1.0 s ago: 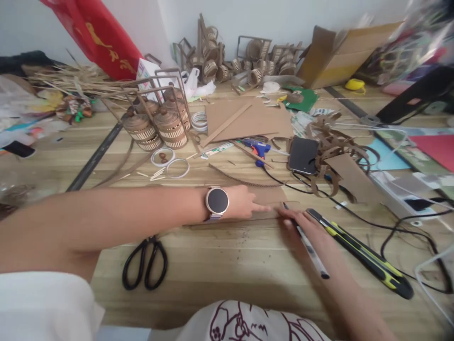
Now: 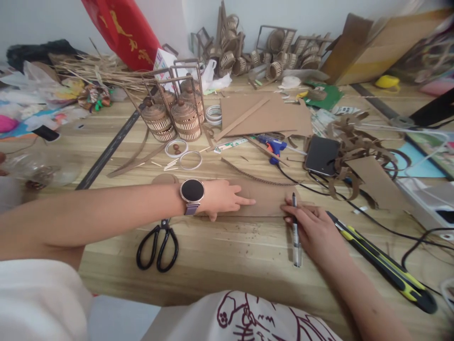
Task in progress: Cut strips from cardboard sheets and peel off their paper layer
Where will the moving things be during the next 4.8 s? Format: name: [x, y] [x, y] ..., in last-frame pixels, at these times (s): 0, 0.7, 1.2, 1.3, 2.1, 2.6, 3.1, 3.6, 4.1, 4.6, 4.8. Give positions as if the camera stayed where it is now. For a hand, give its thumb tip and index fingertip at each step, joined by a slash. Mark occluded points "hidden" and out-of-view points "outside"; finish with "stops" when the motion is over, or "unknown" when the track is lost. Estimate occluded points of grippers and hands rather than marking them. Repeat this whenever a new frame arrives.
black and clear pen: [295, 230] [294, 230] [305, 233] [326, 245] [234, 239] [237, 240] [345, 249] [240, 236] [230, 234] [355, 236] [358, 241]
left hand: [212, 215]/[228, 216] [211, 213]/[224, 214] [210, 203]/[227, 217] [209, 201]/[227, 216] [217, 203]/[226, 213] [213, 203]/[226, 213] [208, 201]/[227, 215] [215, 202]/[225, 212] unknown
right hand: [292, 218]/[281, 209] [291, 217]/[279, 210] [294, 219]/[284, 206] [295, 223]/[285, 208] [214, 225]/[210, 225] [217, 226]/[213, 227] [305, 230]/[303, 236] [215, 223]/[213, 227] [211, 222]/[209, 224] [311, 224]/[315, 231] [315, 227]/[317, 231]

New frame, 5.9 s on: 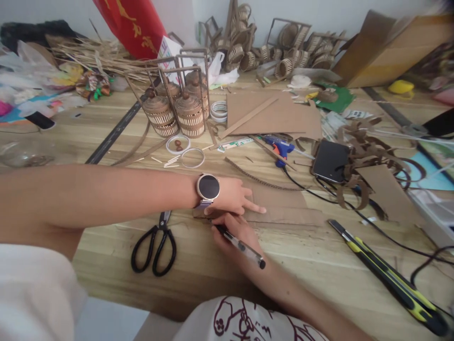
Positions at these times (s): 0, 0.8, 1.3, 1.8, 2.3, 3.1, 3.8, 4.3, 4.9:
black and clear pen: [240, 245] [320, 240] [310, 219] [267, 182] [261, 172] stops
yellow and black utility knife: [384, 276] [384, 276] [384, 276] [384, 276] [384, 276] [388, 275] [332, 231] [340, 233] [337, 232]
long straight cardboard strip: [259, 214] [259, 213] [258, 193] [253, 179] [255, 177] [257, 182] stops
left hand: [216, 206]/[228, 215] [212, 203]/[228, 220] [216, 223]/[223, 214] [233, 247]/[236, 231] [245, 233]/[244, 207] [231, 229]/[243, 197] [252, 227]/[254, 214] [251, 230]/[252, 214] [232, 245]/[238, 225]
right hand: [218, 227]/[214, 228] [296, 224]/[289, 218] [289, 205]/[285, 201] [278, 182]/[280, 181] [277, 189]/[279, 191] [352, 251]/[353, 249] [322, 210]/[308, 204] [326, 213]/[312, 203] [318, 213]/[305, 207]

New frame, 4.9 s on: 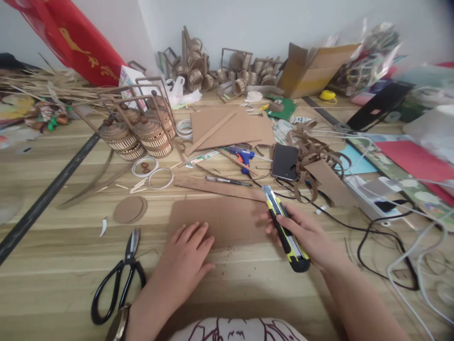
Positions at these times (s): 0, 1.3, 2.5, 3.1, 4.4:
yellow and black utility knife: [285, 229] [295, 313] [300, 333] [272, 280] [230, 237]
left hand: [207, 262]/[212, 239] [204, 308]/[222, 302] unknown
right hand: [272, 213]/[266, 209] [274, 286]/[265, 278] [273, 303]/[269, 290] [252, 265]/[255, 260] [230, 238]/[238, 239]

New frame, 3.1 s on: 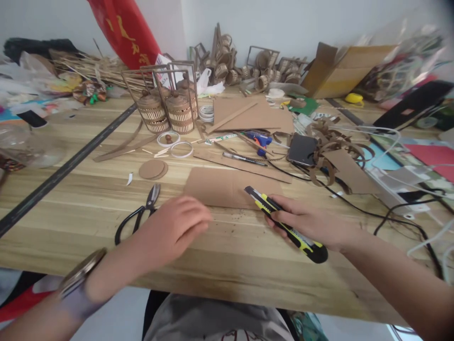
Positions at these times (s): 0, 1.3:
yellow and black utility knife: [286, 224] [245, 205]
left hand: [206, 221]/[212, 226] [247, 182]/[244, 161]
right hand: [265, 218]/[267, 218] [242, 206]/[249, 208]

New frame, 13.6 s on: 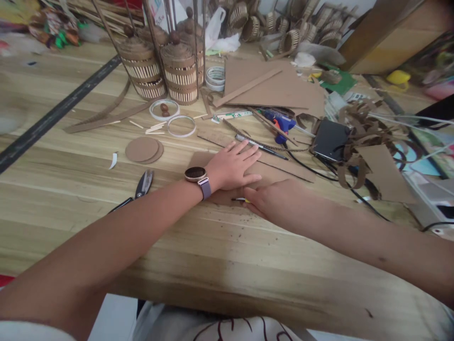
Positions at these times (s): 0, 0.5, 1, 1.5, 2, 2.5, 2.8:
yellow and black utility knife: [246, 201] [284, 209] [322, 217] [352, 225] [369, 320] [350, 315] [374, 337]
rectangular cardboard sheet: [246, 184] [246, 184] [246, 184] [244, 184] [242, 188] [229, 213] [229, 250]
left hand: [259, 177]/[260, 153] [259, 178]/[259, 153] [259, 178]/[260, 153] [255, 170]/[241, 158] [254, 178]/[239, 167] [258, 185]/[248, 178] [260, 195]/[258, 200]

